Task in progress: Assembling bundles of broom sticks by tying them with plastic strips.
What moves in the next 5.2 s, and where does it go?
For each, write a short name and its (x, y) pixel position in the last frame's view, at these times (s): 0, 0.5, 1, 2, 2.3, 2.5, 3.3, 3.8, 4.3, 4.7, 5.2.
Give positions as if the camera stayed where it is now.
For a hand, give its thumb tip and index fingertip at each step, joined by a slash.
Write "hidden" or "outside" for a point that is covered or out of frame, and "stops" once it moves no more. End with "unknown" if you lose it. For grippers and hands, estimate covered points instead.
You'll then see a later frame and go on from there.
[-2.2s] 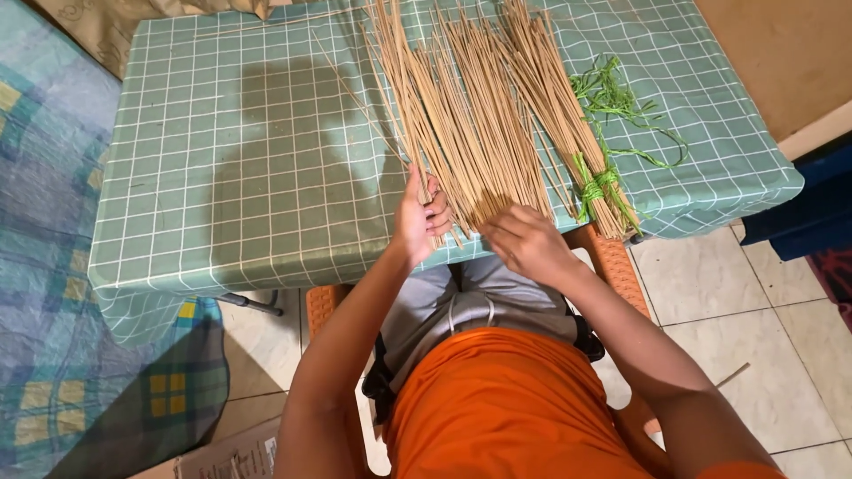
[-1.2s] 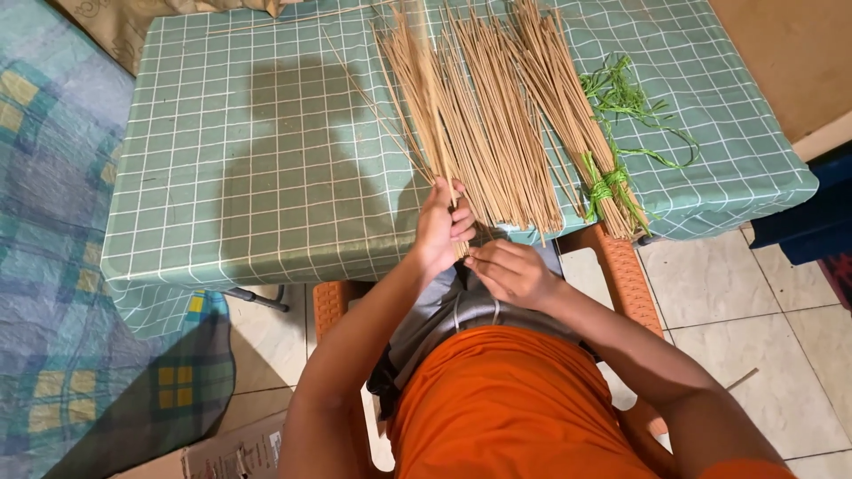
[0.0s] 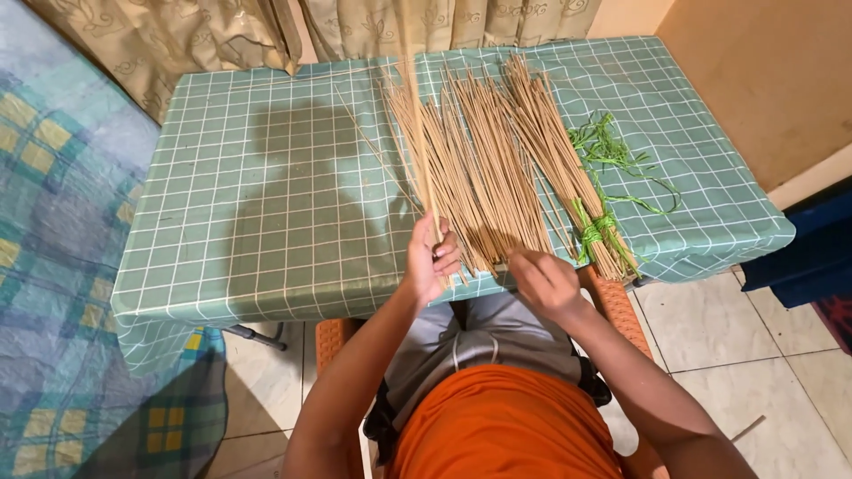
untied bunch of broom sticks: (421, 144) (420, 156) (422, 151) (405, 149) (413, 154) (412, 153) (439, 164) (402, 153) (420, 160) (438, 168) (403, 154)
left hand: (426, 208)/(442, 226) (435, 211)/(450, 239) (424, 208)/(442, 234) (410, 200)/(426, 225) (413, 203)/(431, 227) (411, 204)/(429, 228) (433, 215)/(459, 240) (405, 203)/(429, 226) (426, 213)/(453, 232) (435, 219)/(463, 232) (413, 210)/(436, 226)
right hand: (515, 266)/(512, 260) (473, 324)/(458, 315) (473, 292)/(473, 253) (477, 286)/(466, 280) (498, 272)/(497, 268) (510, 263)/(513, 264) (463, 305)/(462, 290) (489, 266)/(486, 267) (504, 271)/(500, 272) (472, 293)/(471, 275) (487, 268)/(484, 264)

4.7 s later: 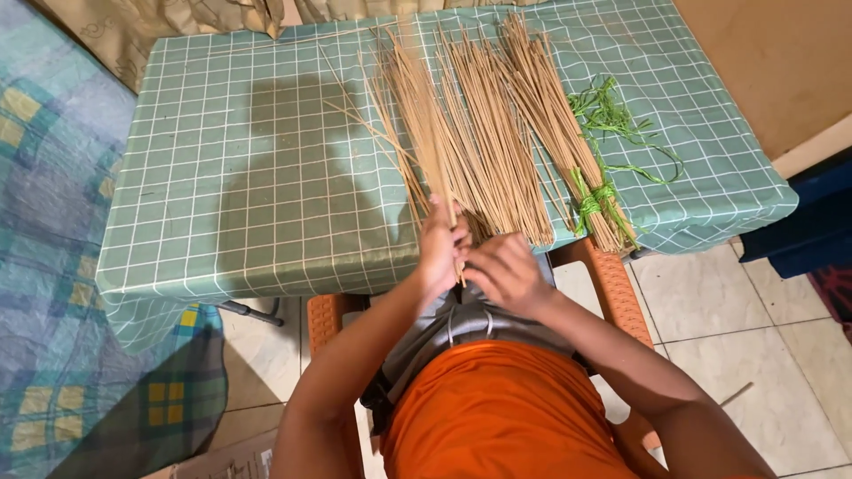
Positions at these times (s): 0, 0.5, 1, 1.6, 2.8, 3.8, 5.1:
untied bunch of broom sticks: (431, 140) (394, 125) (387, 131) (415, 143) (409, 139) (399, 130) (430, 143)
left hand: (428, 195)/(458, 208) (405, 185)/(430, 201) (398, 187)/(426, 199) (436, 185)/(448, 210) (419, 186)/(439, 204) (407, 181)/(430, 201) (438, 195)/(457, 213)
right hand: (467, 270)/(466, 252) (482, 245)/(479, 240) (516, 233)/(511, 233) (469, 297)/(455, 292) (492, 250)/(493, 252) (481, 250)/(475, 226) (455, 285)/(465, 269)

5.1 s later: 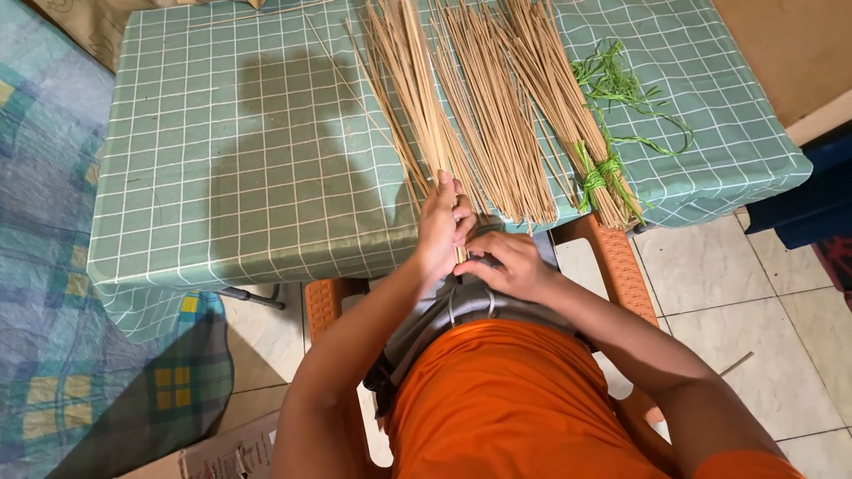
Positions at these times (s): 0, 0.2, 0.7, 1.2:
untied bunch of broom sticks: (429, 117) (410, 114) (384, 109) (411, 121)
left hand: (438, 173)/(459, 192) (423, 165)/(445, 182) (407, 159)/(425, 177) (435, 165)/(453, 175)
right hand: (458, 266)/(468, 250) (472, 252)/(478, 225) (497, 212)/(495, 211) (491, 235)/(491, 239)

